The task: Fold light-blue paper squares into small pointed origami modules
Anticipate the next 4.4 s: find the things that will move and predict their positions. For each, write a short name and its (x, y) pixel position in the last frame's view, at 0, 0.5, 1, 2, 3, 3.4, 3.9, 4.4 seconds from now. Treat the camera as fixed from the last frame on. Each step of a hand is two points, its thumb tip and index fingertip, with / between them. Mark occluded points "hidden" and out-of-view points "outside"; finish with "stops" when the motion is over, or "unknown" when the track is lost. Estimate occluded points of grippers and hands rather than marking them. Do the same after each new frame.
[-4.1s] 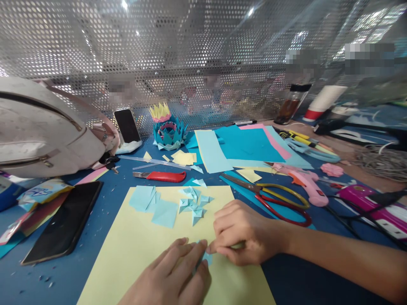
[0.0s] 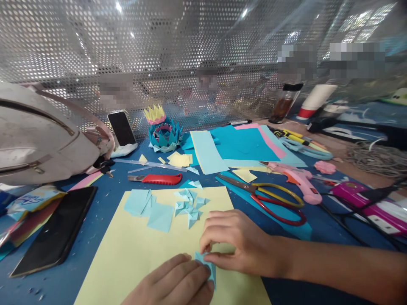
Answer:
light-blue origami paper piece: (207, 266) (206, 266) (207, 266) (209, 271) (204, 266) (205, 269) (209, 283) (198, 277)
right hand: (201, 258)/(203, 254) (203, 264)/(203, 259) (209, 248)/(201, 257) (212, 270)/(200, 260) (206, 248)/(207, 244) (201, 251)/(207, 248) (205, 257)/(211, 253) (204, 266)/(204, 255)

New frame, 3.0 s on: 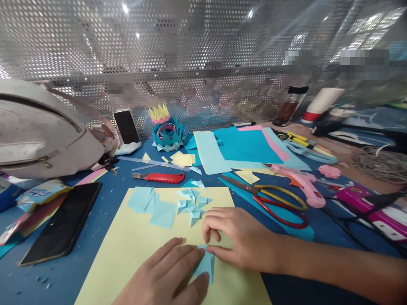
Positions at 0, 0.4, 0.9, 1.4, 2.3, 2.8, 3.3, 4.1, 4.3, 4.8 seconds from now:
light-blue origami paper piece: (205, 263) (207, 267) (210, 280) (200, 274) (199, 259) (196, 255) (197, 256) (195, 254) (195, 252) (191, 248)
left hand: (199, 283)/(202, 275) (194, 260)/(206, 257) (199, 251)/(201, 258) (187, 250)/(193, 259) (184, 240)/(187, 246) (188, 231)/(190, 243) (191, 241)/(191, 252) (188, 261)/(197, 245) (188, 261)/(196, 243) (182, 252)/(186, 244)
right hand: (208, 247)/(209, 243) (203, 249)/(209, 247) (208, 254)/(213, 251) (206, 263)/(206, 253) (207, 258)/(204, 252) (207, 256)/(205, 253) (208, 257)/(204, 253) (206, 253)/(201, 247) (205, 251)/(201, 245) (204, 242)/(196, 241)

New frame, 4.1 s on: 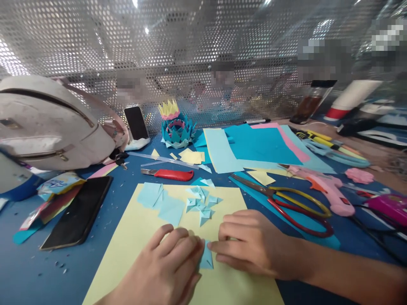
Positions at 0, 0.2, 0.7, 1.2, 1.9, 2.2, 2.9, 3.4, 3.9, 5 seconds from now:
light-blue origami paper piece: (206, 256) (206, 254) (201, 250) (201, 249) (204, 255) (208, 259) (208, 267) (206, 253) (209, 259) (208, 262)
left hand: (199, 263)/(208, 247) (199, 263)/(206, 245) (192, 252)/(195, 244) (192, 250)/(197, 241) (194, 259)/(204, 246) (197, 259)/(205, 261) (198, 247)/(209, 234) (190, 250)/(193, 251) (195, 249)/(195, 261) (202, 255)/(207, 265)
right hand: (218, 257)/(212, 249) (217, 254)/(211, 247) (216, 245)/(206, 243) (219, 250)/(208, 244) (216, 251)/(212, 248) (217, 258)/(213, 245) (211, 260)/(218, 259) (208, 271)/(216, 255) (210, 254)/(221, 254) (217, 247)/(219, 252)

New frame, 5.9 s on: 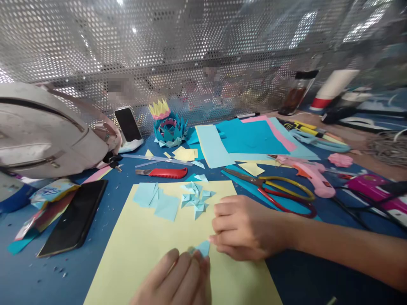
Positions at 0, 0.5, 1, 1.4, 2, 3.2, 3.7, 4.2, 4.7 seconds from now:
light-blue origami paper piece: (203, 249) (212, 248) (213, 251) (213, 247) (209, 239) (216, 238) (208, 239) (206, 238) (209, 246)
left hand: (201, 272)/(203, 265) (199, 273)/(209, 263) (200, 275)/(211, 269) (198, 265)/(211, 266) (200, 271)/(220, 257) (202, 277)/(219, 254) (185, 261)/(208, 254) (191, 264)/(217, 249) (194, 270)/(222, 260)
right hand: (215, 242)/(227, 242) (215, 246)/(214, 244) (212, 272)/(195, 234) (213, 251)/(206, 240) (217, 238)/(206, 238) (211, 254)/(206, 240) (208, 242)/(208, 235) (208, 242)/(212, 240) (208, 245)/(212, 247)

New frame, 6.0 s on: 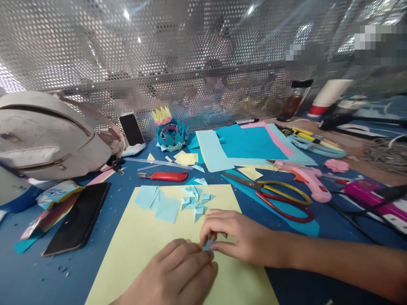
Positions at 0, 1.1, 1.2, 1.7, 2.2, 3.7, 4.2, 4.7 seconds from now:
light-blue origami paper piece: (207, 246) (205, 245) (204, 245) (205, 244) (207, 246) (218, 250) (220, 250) (212, 220)
left hand: (208, 276)/(218, 265) (202, 277)/(213, 265) (202, 278)/(212, 265) (205, 282)/(212, 271) (201, 283)/(212, 274) (208, 291)/(213, 279) (211, 293)/(218, 285) (167, 208)/(168, 192)
right hand: (205, 245)/(203, 249) (203, 237)/(206, 243) (204, 238)/(208, 242) (207, 237)/(214, 240) (213, 239)/(224, 244) (210, 270)/(207, 247) (210, 269)/(211, 262) (207, 230)/(201, 225)

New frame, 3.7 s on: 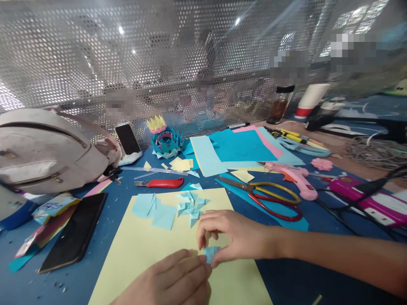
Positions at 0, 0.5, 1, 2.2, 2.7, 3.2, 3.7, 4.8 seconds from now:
light-blue origami paper piece: (212, 253) (213, 253) (206, 224) (203, 219) stops
light-blue paper square: (164, 217) (164, 217) (163, 217) (196, 264) (199, 264) (198, 263) (198, 267) (200, 267)
left hand: (202, 294)/(208, 283) (205, 295)/(212, 287) (162, 215)/(163, 198) (180, 249)/(194, 255) (183, 262)/(192, 257) (181, 267)/(193, 263) (196, 281)/(196, 265) (189, 278)/(195, 275)
right hand: (204, 272)/(201, 250) (203, 272)/(205, 265) (201, 234)/(196, 229) (204, 267)/(197, 259) (204, 263)/(197, 261) (206, 261)/(202, 266) (206, 261)/(204, 267) (208, 275)/(207, 272)

